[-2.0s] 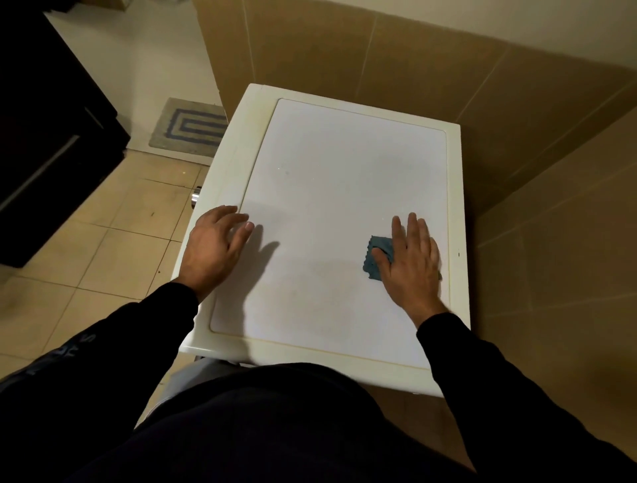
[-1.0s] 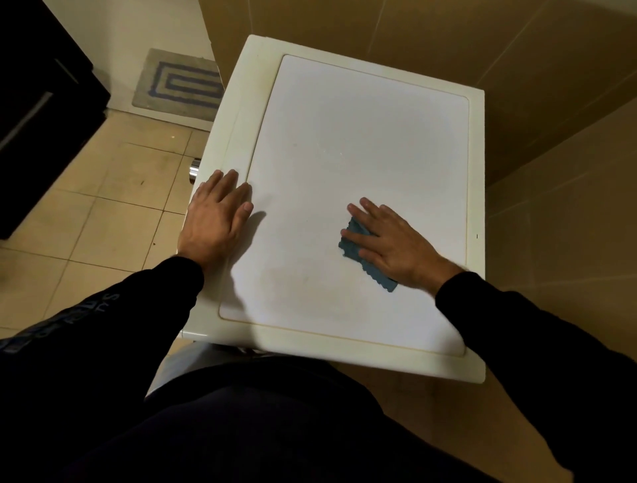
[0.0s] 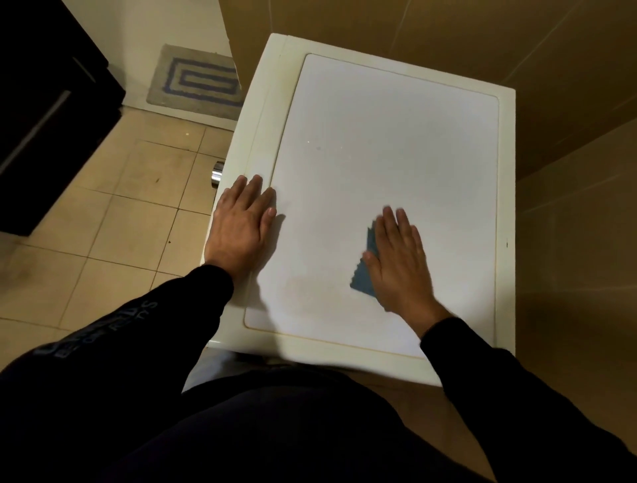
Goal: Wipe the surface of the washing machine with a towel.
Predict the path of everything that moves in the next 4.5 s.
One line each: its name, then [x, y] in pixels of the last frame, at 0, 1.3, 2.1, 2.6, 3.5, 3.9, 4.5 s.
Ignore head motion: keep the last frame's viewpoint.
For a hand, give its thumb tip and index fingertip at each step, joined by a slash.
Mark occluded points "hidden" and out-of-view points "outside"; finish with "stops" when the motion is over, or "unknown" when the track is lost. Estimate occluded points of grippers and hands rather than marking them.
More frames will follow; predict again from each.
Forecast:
small blue cleaning cloth: [370, 263] [271, 237] [277, 197] [269, 229] [278, 226] [280, 221] [306, 193]
left hand: [268, 207]/[266, 190] [257, 189]/[255, 168] [261, 188]/[254, 166] stops
right hand: [370, 249]/[383, 220] [271, 214]/[286, 184] [269, 181]/[284, 157] [264, 222]/[279, 189] [274, 215]/[289, 180] [279, 207]/[291, 181] [306, 174]/[317, 152]

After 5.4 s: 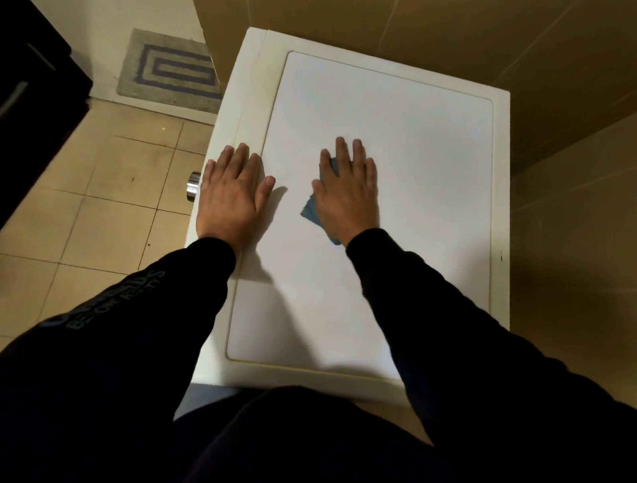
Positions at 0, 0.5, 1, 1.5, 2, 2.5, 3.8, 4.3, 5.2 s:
small blue cleaning cloth: [320, 203] [327, 218] [357, 236] [388, 242] [429, 235] [442, 235] [476, 251] [474, 225] [465, 223]
left hand: [269, 176]/[252, 154] [267, 173]/[252, 156] [265, 177]/[251, 156] [279, 178]/[251, 155] [278, 179]/[250, 155] [276, 179]/[252, 156] [406, 240]/[388, 213] stops
right hand: [321, 182]/[330, 157] [327, 202]/[336, 175] [358, 222]/[365, 198] [393, 222]/[399, 198] [436, 212]/[442, 192] [451, 212]/[462, 191] [487, 227]/[503, 208] [488, 200]/[511, 187] [468, 201]/[489, 180]

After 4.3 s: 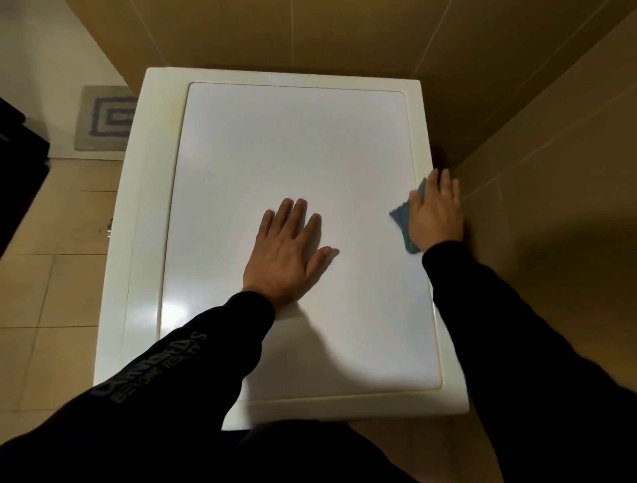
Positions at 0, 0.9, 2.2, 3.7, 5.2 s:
small blue cleaning cloth: [410, 217] [397, 218] [370, 184] [269, 209] [193, 212]
left hand: [330, 246]/[312, 223] [329, 245]/[312, 218] [329, 242]/[308, 212] [178, 184]/[170, 166] [126, 170]/[140, 155]
right hand: [416, 190]/[438, 173] [391, 196]/[413, 171] [362, 161]/[378, 134] [253, 190]/[263, 162] [171, 196]/[184, 165]

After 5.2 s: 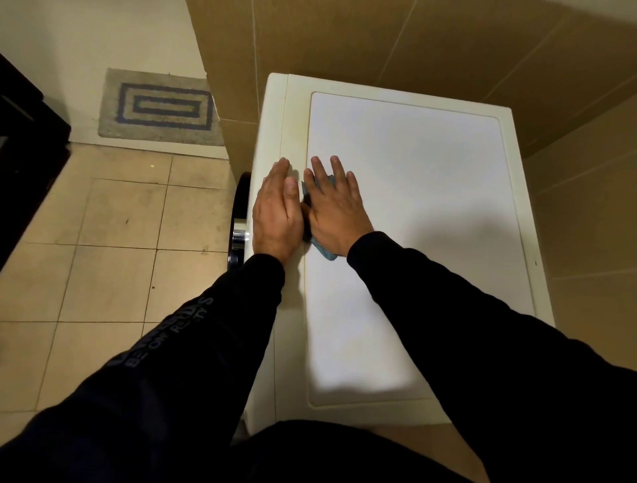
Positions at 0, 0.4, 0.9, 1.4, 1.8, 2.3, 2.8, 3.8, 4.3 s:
small blue cleaning cloth: [318, 219] [316, 238] [315, 227] [305, 167] [308, 165] [332, 144] [371, 162] [331, 111] [351, 120]
left hand: [287, 178]/[283, 162] [280, 172]/[286, 160] [278, 176]/[283, 163] [288, 178]/[285, 163] [291, 173]/[291, 162] [308, 122]/[307, 115] [310, 117]/[302, 111] [322, 121]/[308, 110] [324, 126]/[306, 113]
right hand: [305, 202]/[311, 172] [306, 206]/[313, 176] [307, 213]/[312, 181] [306, 140]/[319, 120] [304, 149]/[316, 128] [302, 175]/[309, 123] [361, 179]/[366, 154] [312, 129]/[315, 93] [334, 129]/[342, 103]

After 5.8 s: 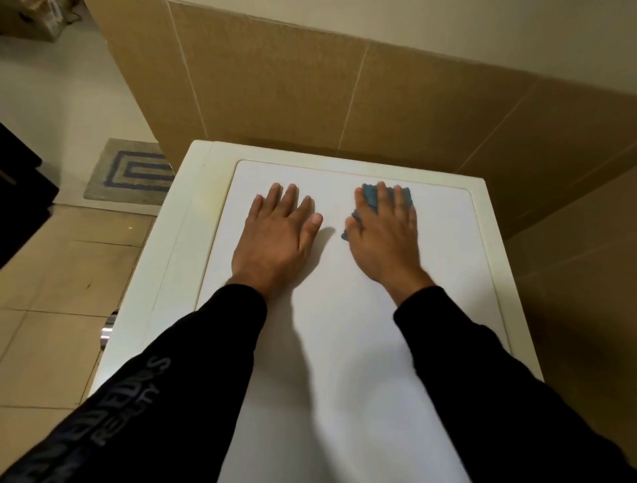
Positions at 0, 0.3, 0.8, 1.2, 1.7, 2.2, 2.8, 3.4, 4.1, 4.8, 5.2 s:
small blue cleaning cloth: [376, 207] [355, 285] [352, 232] [406, 210] [447, 253] [441, 306] [434, 189] [327, 179] [470, 287] [381, 327] [524, 403]
left hand: [315, 214]/[308, 194] [316, 211]/[308, 193] [318, 214]/[307, 194] [320, 216]/[306, 196] [321, 217]/[307, 201] [322, 218]/[307, 201] [323, 218]/[306, 198] [319, 216]/[285, 179] [322, 219]/[286, 184] [325, 218]/[289, 184] [324, 216]/[292, 187]
right hand: [351, 217]/[361, 189] [337, 316]/[333, 274] [330, 253]/[333, 217] [380, 216]/[389, 190] [432, 263]/[432, 236] [419, 331]/[420, 287] [408, 190]/[428, 167] [310, 192]/[307, 163] [452, 296]/[467, 268] [350, 358]/[361, 307] [498, 400]/[530, 384]

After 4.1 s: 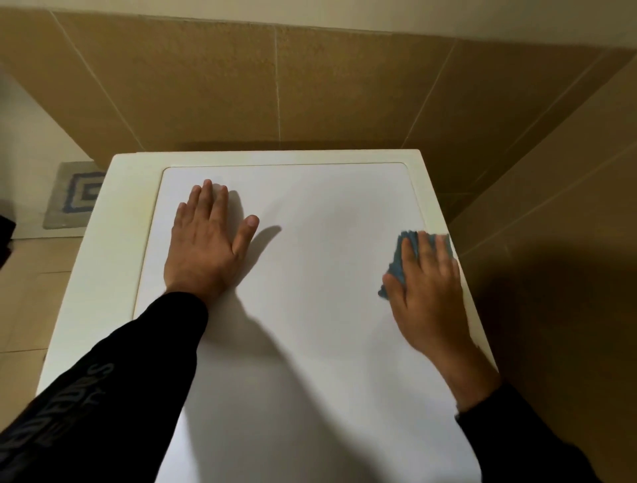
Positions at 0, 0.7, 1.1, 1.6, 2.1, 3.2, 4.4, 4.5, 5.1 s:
small blue cleaning cloth: [411, 261] [323, 315] [469, 363] [408, 165] [385, 151] [128, 165] outside outside outside
left hand: [252, 218]/[217, 187] [254, 215]/[220, 186] [252, 214]/[224, 189] [252, 220]/[240, 199] [223, 207]/[208, 176] [70, 222]/[82, 193] outside outside outside
right hand: [392, 272]/[408, 242] [295, 350]/[304, 298] [441, 365]/[477, 344] [389, 161]/[414, 150] [369, 148]/[390, 138] [104, 180]/[114, 148] outside outside unknown

